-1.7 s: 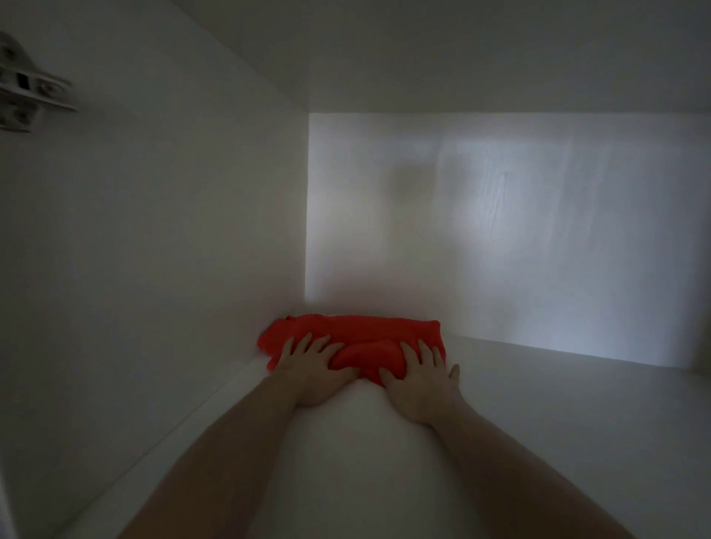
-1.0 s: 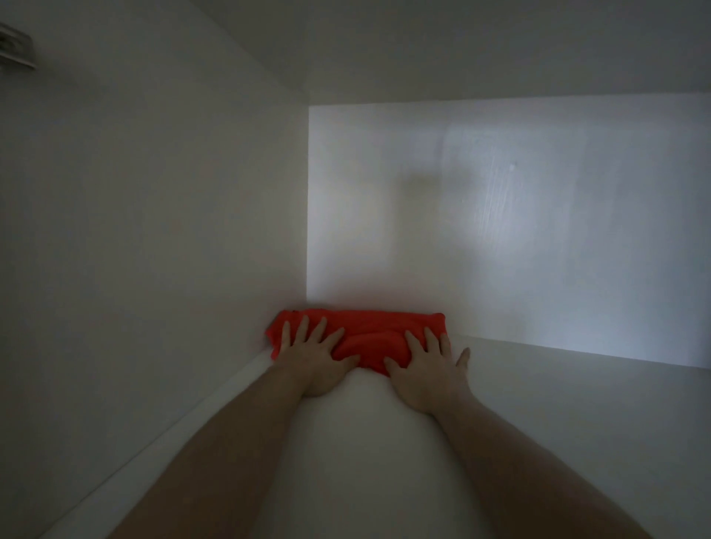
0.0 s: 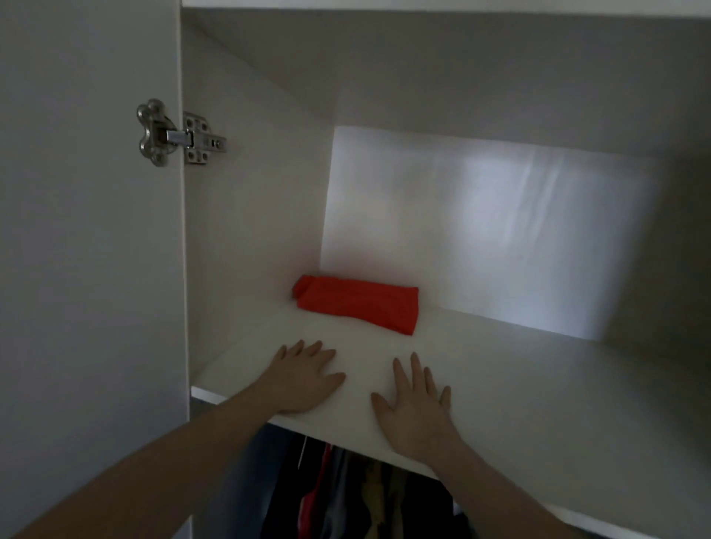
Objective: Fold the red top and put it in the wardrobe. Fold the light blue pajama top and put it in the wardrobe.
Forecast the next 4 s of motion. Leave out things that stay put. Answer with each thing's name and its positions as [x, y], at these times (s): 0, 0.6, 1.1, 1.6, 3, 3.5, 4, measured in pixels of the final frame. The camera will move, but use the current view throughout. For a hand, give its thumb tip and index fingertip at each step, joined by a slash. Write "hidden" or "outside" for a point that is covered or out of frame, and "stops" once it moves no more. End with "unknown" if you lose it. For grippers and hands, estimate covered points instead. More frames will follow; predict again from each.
left hand: [341, 373]/[332, 345] [344, 398]/[343, 368] outside unknown
right hand: [375, 388]/[398, 353] [387, 414]/[413, 373] unknown

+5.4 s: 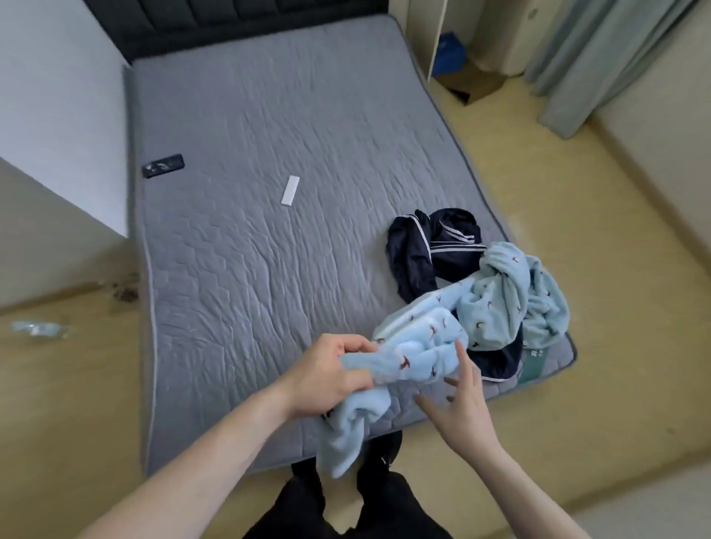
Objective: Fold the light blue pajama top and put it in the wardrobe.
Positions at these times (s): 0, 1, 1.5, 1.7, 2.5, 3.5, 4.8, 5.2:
light blue pajama top: [400, 358] [271, 372] [202, 392] [196, 413] [251, 394] [192, 405] [121, 58] [241, 245]
left hand: [369, 381]/[383, 372] [170, 444]/[175, 414] [94, 340]/[93, 342] [108, 361]/[81, 360] [42, 440]/[34, 427] [58, 350]/[69, 352] unknown
right hand: [415, 397]/[453, 342] [245, 266]/[216, 283] [66, 501]/[142, 391] [192, 411]/[186, 415] [331, 324]/[301, 317] [208, 424]/[249, 343] outside [359, 166]/[329, 146]

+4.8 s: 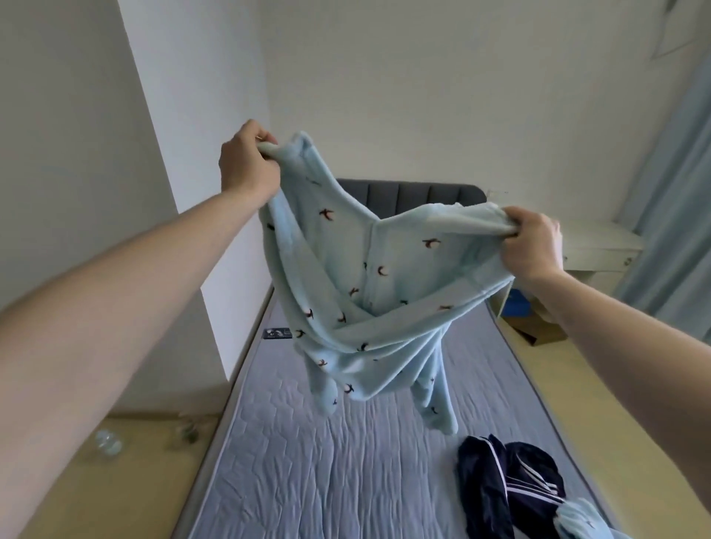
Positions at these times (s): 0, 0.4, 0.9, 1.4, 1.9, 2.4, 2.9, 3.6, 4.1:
light blue pajama top: [369, 306] [379, 425] outside outside outside outside outside outside outside
left hand: [253, 164]/[271, 147] [251, 367]/[281, 362] outside outside [290, 493]/[279, 490] [298, 455]/[278, 460] [314, 447]/[314, 441] outside outside
right hand: [520, 241]/[493, 216] [484, 392]/[463, 373] outside outside outside/[381, 531] [414, 475]/[439, 473] [406, 474]/[407, 469] outside outside

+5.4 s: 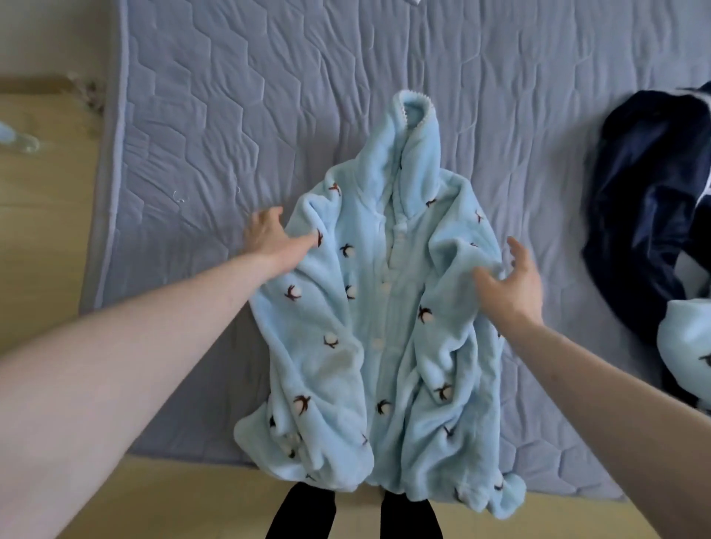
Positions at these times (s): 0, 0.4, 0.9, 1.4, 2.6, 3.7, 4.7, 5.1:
light blue pajama top: [383, 322] [382, 323] [384, 320] [386, 357] [383, 363] [394, 296] [384, 291] [394, 303]
left hand: [316, 237]/[279, 212] [348, 193]/[321, 192] [310, 186]/[326, 184] [288, 297]/[312, 296] [283, 452]/[274, 448] [332, 225]/[304, 203] [322, 233]/[290, 222] [315, 247]/[306, 249]
right hand: [479, 267]/[510, 239] [453, 206]/[477, 194] [506, 214]/[475, 195] [468, 320]/[450, 305] [467, 474]/[472, 477] [465, 281]/[498, 242] [440, 258]/[481, 245] [451, 261]/[472, 279]

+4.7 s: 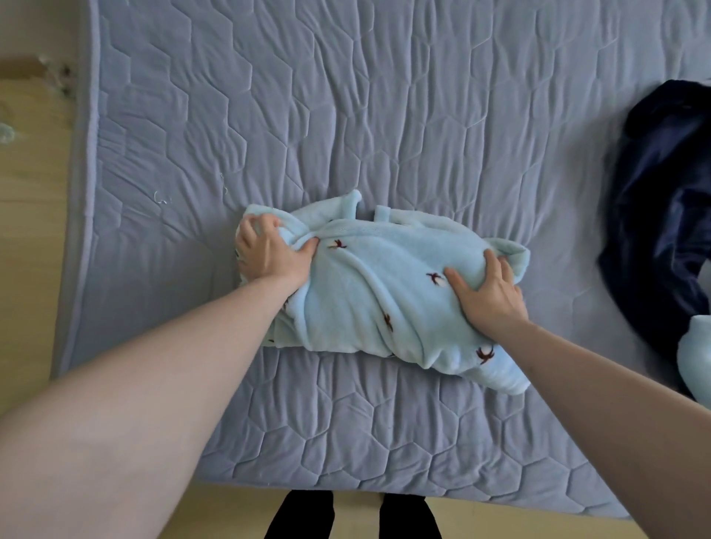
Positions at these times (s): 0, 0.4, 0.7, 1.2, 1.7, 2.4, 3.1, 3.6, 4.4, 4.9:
light blue pajama top: [383, 295] [393, 307] [388, 307] [389, 323] [383, 330] hidden hidden hidden hidden hidden
left hand: [317, 238]/[282, 225] [310, 255]/[300, 255] [325, 247]/[319, 213] [342, 254]/[325, 249] [302, 310]/[279, 275] unknown
right hand: [446, 267]/[489, 251] [458, 273]/[479, 289] [448, 279]/[463, 230] [421, 265]/[424, 264] [453, 313]/[469, 301] unknown

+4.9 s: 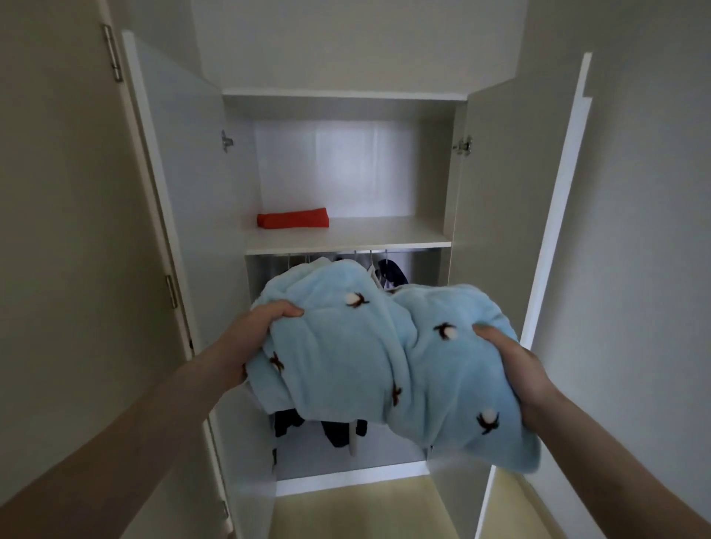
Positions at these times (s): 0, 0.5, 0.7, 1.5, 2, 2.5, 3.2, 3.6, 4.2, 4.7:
light blue pajama top: [391, 358] [389, 259] [383, 240] [376, 223] [380, 223] [379, 214] [377, 213] [376, 212] stops
left hand: [303, 311]/[303, 307] [334, 232]/[329, 238] [331, 213]/[326, 217] [339, 202]/[339, 208] [346, 203]/[335, 216] [366, 227]/[362, 204] [370, 217]/[363, 203] [368, 217]/[362, 206] [354, 227]/[351, 209] [354, 226]/[351, 211]
right hand: [474, 334]/[471, 336] [438, 233]/[441, 241] [424, 217]/[427, 224] [404, 205]/[412, 214] [403, 203]/[406, 213] [377, 219]/[383, 210] [379, 211]/[384, 205] [377, 211]/[382, 206] [378, 212]/[383, 207] [378, 217]/[391, 206]

